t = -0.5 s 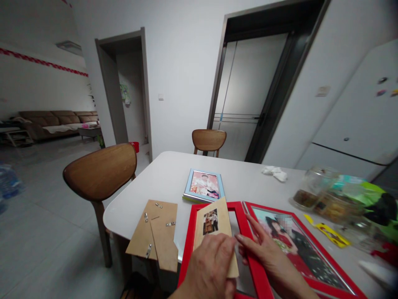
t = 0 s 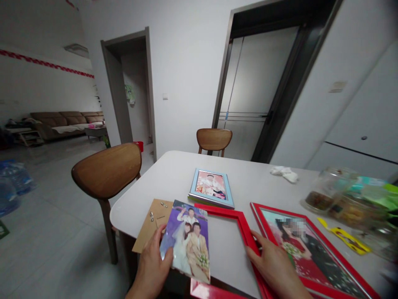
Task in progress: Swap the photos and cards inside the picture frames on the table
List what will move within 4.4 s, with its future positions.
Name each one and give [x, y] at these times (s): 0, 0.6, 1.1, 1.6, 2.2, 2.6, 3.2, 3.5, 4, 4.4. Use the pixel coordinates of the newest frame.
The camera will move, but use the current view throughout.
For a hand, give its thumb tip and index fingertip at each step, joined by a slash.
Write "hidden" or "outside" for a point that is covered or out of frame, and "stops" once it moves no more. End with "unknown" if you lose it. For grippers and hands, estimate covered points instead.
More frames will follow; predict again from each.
purple wedding photo with cream card back: [185, 239] [189, 238] [182, 212] [238, 250] [227, 251] [227, 252] [226, 251] [226, 251] hidden hidden
brown backing board of the red frame: [152, 224] [152, 224] [152, 224] [152, 224] [152, 224] [152, 224] [158, 227] [181, 233] [225, 246] [227, 243]
left hand: [168, 247]/[168, 226] [181, 277]/[195, 248] [173, 219]/[177, 211] [221, 290]/[208, 241] outside/[225, 267] outside/[224, 264] [142, 254]/[150, 230] [171, 262]/[175, 233] [219, 285]/[213, 253] outside/[217, 267]
right hand: [250, 243]/[250, 230] [245, 245]/[244, 232] [224, 234]/[216, 226] [251, 228]/[238, 220] [239, 228]/[236, 229] [236, 232]/[239, 232] [164, 252]/[165, 234] [200, 260]/[193, 233] [237, 273]/[229, 253] [235, 282]/[227, 276]

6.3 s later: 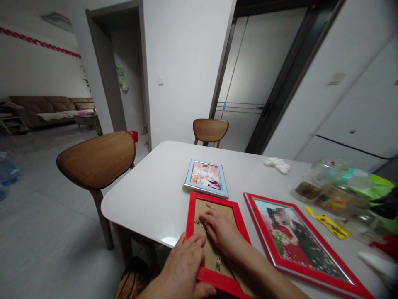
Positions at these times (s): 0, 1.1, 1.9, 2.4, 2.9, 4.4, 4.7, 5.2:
red picture frame: [218, 241] [233, 221] [309, 234] [298, 232] stops
purple wedding photo with cream card back: hidden hidden [313, 232] [299, 232] stops
brown backing board of the red frame: [215, 236] [230, 217] hidden hidden hidden hidden hidden hidden
light blue picture frame: [206, 176] [206, 176] [206, 176] [206, 176] [214, 178] [204, 240] stops
pink photo with cream card back: [206, 175] [206, 175] [206, 175] [206, 175] [214, 178] hidden hidden hidden
left hand: outside/[208, 259] [240, 275]/[238, 245] [295, 266]/[286, 230] [228, 215]/[221, 194] [206, 200]/[204, 192] [184, 231]/[180, 207] [184, 231]/[181, 208] [181, 233]/[180, 209]
right hand: [205, 220]/[200, 218] [257, 227]/[245, 218] [329, 230]/[321, 218] [273, 205]/[269, 197] [236, 185]/[229, 184] [224, 234]/[218, 225] [225, 226]/[219, 224] [189, 230]/[188, 230]

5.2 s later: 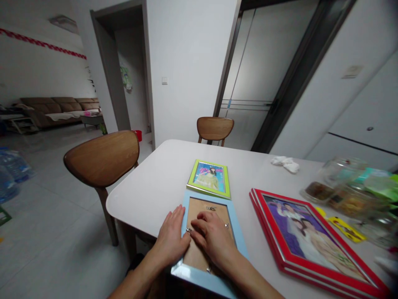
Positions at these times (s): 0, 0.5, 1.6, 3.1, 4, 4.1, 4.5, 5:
light blue picture frame: [210, 240] [210, 239] [212, 236] [221, 244] [217, 241] [217, 242] [218, 245] [218, 245]
pink photo with cream card back: hidden hidden hidden [217, 232] [177, 223] [178, 223] [190, 206] [226, 239]
brown backing board of the blue frame: [210, 235] [211, 238] [213, 235] [146, 214] stops
left hand: [184, 233]/[184, 209] [185, 230]/[185, 209] [190, 227]/[186, 209] [229, 276]/[235, 234] [169, 258]/[183, 232] [172, 254]/[188, 234] [172, 209]/[179, 203] [198, 265]/[197, 232]
right hand: [193, 230]/[192, 230] [194, 222]/[192, 222] [218, 244]/[211, 228] [240, 221]/[246, 202] [239, 233]/[240, 223] [238, 233]/[239, 221] [222, 221]/[216, 209] [240, 220]/[236, 207]

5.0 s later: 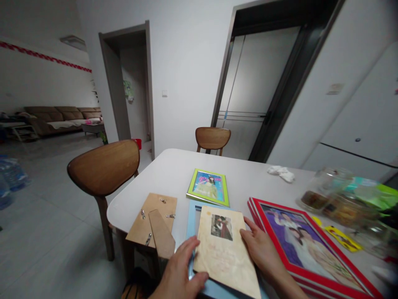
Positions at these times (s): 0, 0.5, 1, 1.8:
brown backing board of the blue frame: [154, 221] [154, 221] [153, 223] [217, 246]
left hand: [199, 274]/[197, 241] outside/[209, 265] [140, 249]/[146, 224] [209, 283]/[209, 252]
right hand: [238, 229]/[234, 216] [228, 228]/[230, 214] [178, 238]/[178, 223] [241, 281]/[230, 259]

